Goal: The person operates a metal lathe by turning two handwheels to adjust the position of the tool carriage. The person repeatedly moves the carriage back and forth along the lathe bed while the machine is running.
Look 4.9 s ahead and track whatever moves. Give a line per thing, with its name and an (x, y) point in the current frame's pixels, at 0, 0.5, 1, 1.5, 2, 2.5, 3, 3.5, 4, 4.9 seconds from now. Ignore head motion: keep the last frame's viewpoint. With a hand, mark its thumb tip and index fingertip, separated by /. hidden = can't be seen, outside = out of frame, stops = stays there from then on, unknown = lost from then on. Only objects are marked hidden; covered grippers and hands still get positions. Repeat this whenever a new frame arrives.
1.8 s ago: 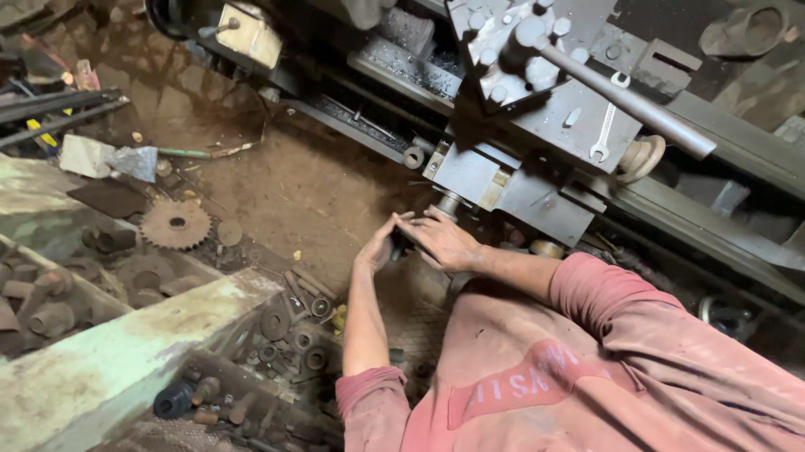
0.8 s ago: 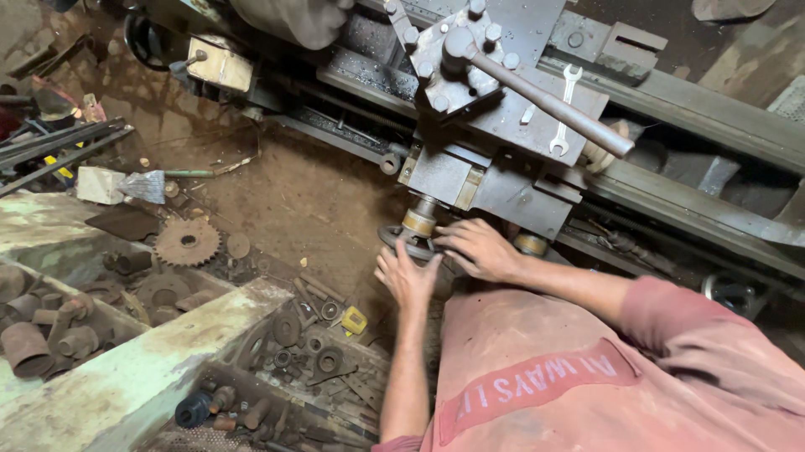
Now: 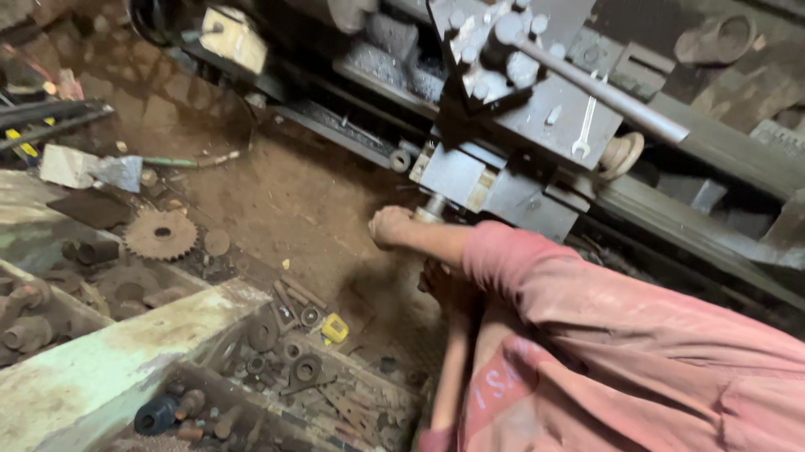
left hand: (462, 260)/(443, 251) (432, 240)/(412, 219) (400, 240)/(374, 210) (382, 228)/(397, 215) (398, 251)/(386, 224) (400, 259)/(381, 219) (396, 238)/(382, 226) (390, 243)/(378, 243) (437, 259)/(421, 268) (370, 223)/(374, 235)
right hand: (384, 237)/(382, 230) (395, 250)/(383, 240) (441, 269)/(411, 252) (537, 272)/(539, 256) (528, 287)/(532, 275) (523, 286)/(527, 280) (523, 285)/(527, 281) (521, 286)/(524, 285) (525, 283)/(531, 284) (442, 263)/(410, 242)

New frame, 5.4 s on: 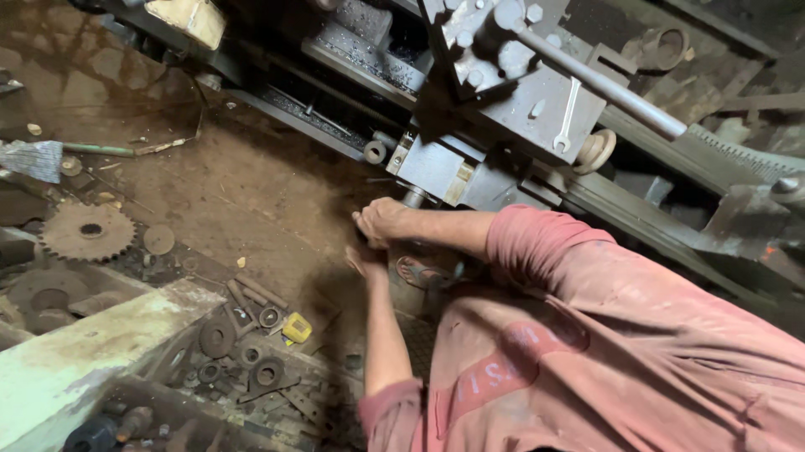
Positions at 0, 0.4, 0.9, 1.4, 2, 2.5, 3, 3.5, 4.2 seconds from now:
left hand: (374, 221)/(362, 220) (433, 252)/(393, 239) (415, 251)/(408, 256) (357, 227)/(389, 239) (377, 251)/(355, 219) (368, 238)/(358, 229) (398, 226)/(404, 221) (415, 238)/(409, 235) (358, 229)/(384, 257)
right hand: (366, 235)/(356, 213) (358, 231)/(361, 223) (388, 229)/(379, 211) (424, 267)/(389, 240) (387, 249)/(363, 215) (361, 235)/(365, 220) (419, 255)/(391, 235) (386, 237)/(362, 216) (386, 230)/(375, 212)

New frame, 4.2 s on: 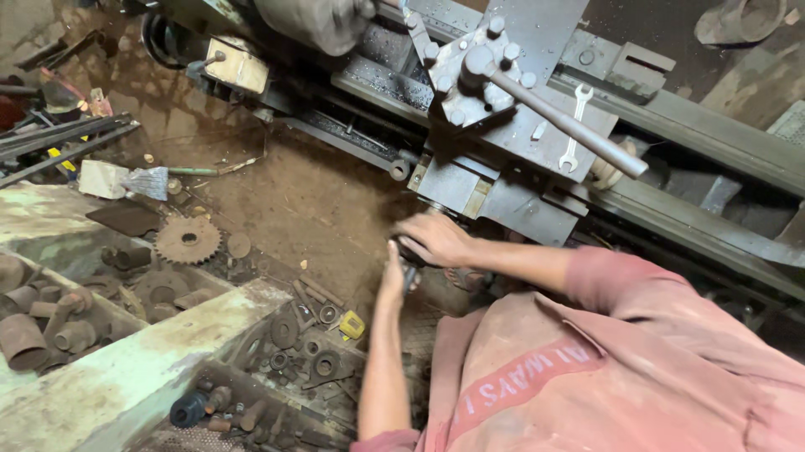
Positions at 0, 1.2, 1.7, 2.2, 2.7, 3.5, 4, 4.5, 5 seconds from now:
left hand: (389, 241)/(414, 266) (425, 219)/(422, 214) (427, 260)/(425, 268) (389, 227)/(388, 245) (424, 253)/(418, 255) (417, 268)/(412, 268) (412, 262)/(404, 262) (393, 243)/(394, 234) (414, 256)/(401, 230)
right hand: (404, 246)/(395, 230) (421, 264)/(391, 232) (375, 232)/(365, 213) (536, 224)/(526, 198) (560, 192)/(564, 172) (543, 283)/(553, 272) (534, 281)/(545, 275) (500, 266)/(501, 254) (496, 261)/(494, 252)

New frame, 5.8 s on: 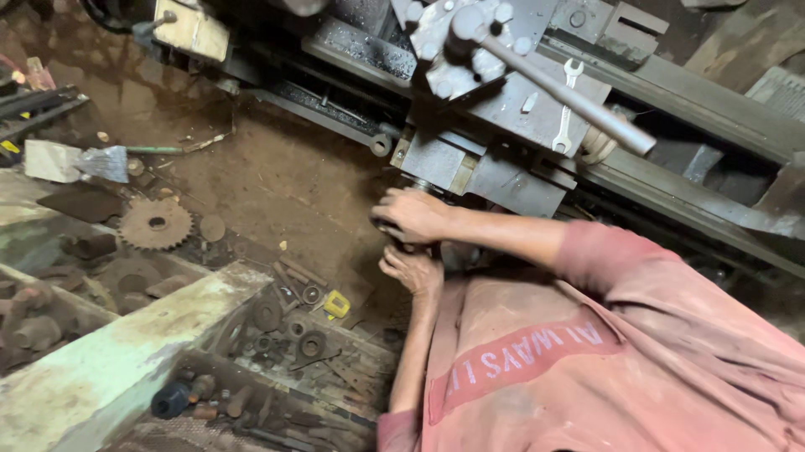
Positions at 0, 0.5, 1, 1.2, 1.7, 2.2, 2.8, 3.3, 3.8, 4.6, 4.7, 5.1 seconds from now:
left hand: (431, 239)/(409, 230) (445, 244)/(424, 235) (444, 243)/(437, 225) (428, 224)/(414, 205) (412, 218)/(389, 201) (373, 205)/(390, 212) (415, 236)/(402, 238) (440, 238)/(428, 240) (404, 209)/(402, 215) (421, 252)/(408, 244) (428, 254)/(417, 248) (418, 228)/(402, 229)
right hand: (386, 232)/(384, 219) (375, 222)/(379, 210) (380, 220)/(376, 208) (394, 234)/(373, 212) (367, 227)/(378, 205) (389, 233)/(371, 206) (425, 240)/(410, 215) (362, 218)/(380, 204) (382, 226)/(377, 215) (433, 244)/(422, 234) (410, 233)/(396, 217) (366, 223)/(375, 210)

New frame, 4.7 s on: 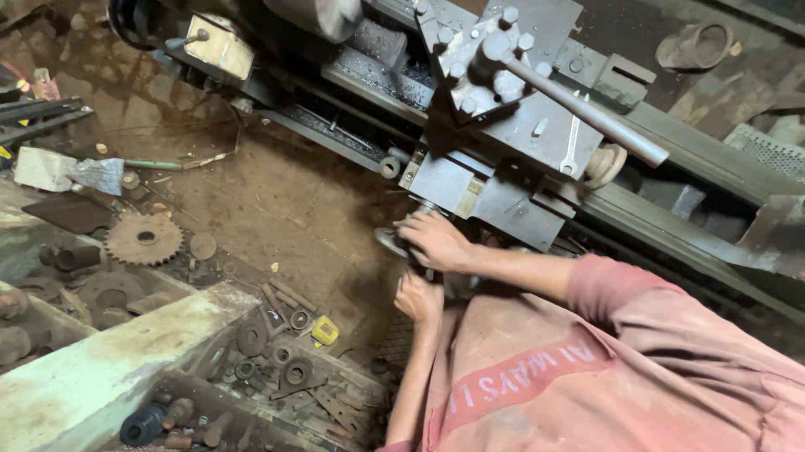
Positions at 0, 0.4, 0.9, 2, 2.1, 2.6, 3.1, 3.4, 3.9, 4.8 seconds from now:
left hand: (428, 277)/(418, 271) (418, 251)/(403, 252) (375, 229)/(382, 220) (395, 254)/(387, 228) (394, 255)/(386, 229) (397, 256)/(386, 226) (398, 258)/(376, 220) (387, 251)/(377, 230) (397, 247)/(388, 244) (399, 237)/(395, 225)
right hand: (415, 253)/(402, 237) (370, 243)/(378, 231) (403, 263)/(381, 235) (530, 294)/(529, 283) (527, 294)/(527, 283) (525, 294)/(529, 289) (525, 290)/(529, 287) (530, 287)/(532, 283) (531, 287)/(541, 282) (435, 263)/(405, 246)

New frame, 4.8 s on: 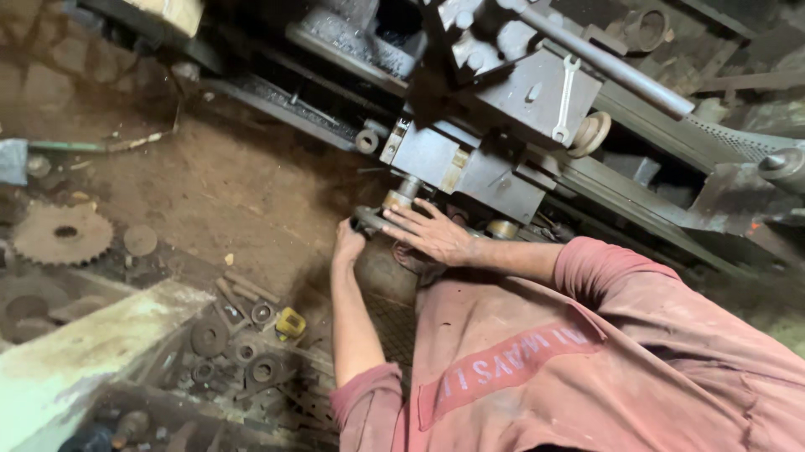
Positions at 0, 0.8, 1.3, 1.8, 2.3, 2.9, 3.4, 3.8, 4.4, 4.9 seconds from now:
left hand: (372, 219)/(366, 207) (412, 239)/(383, 221) (409, 246)/(398, 236) (368, 239)/(382, 255) (338, 215)/(377, 234) (365, 226)/(351, 201) (374, 209)/(372, 199) (400, 218)/(407, 218) (426, 245)/(407, 239) (390, 237)/(391, 247)
right hand: (414, 244)/(384, 228) (379, 232)/(353, 211) (351, 229)/(346, 221) (402, 236)/(381, 216) (404, 250)/(370, 228) (386, 236)/(357, 197) (377, 227)/(357, 198) (412, 254)/(381, 220) (381, 225)/(355, 204) (335, 215)/(334, 194)

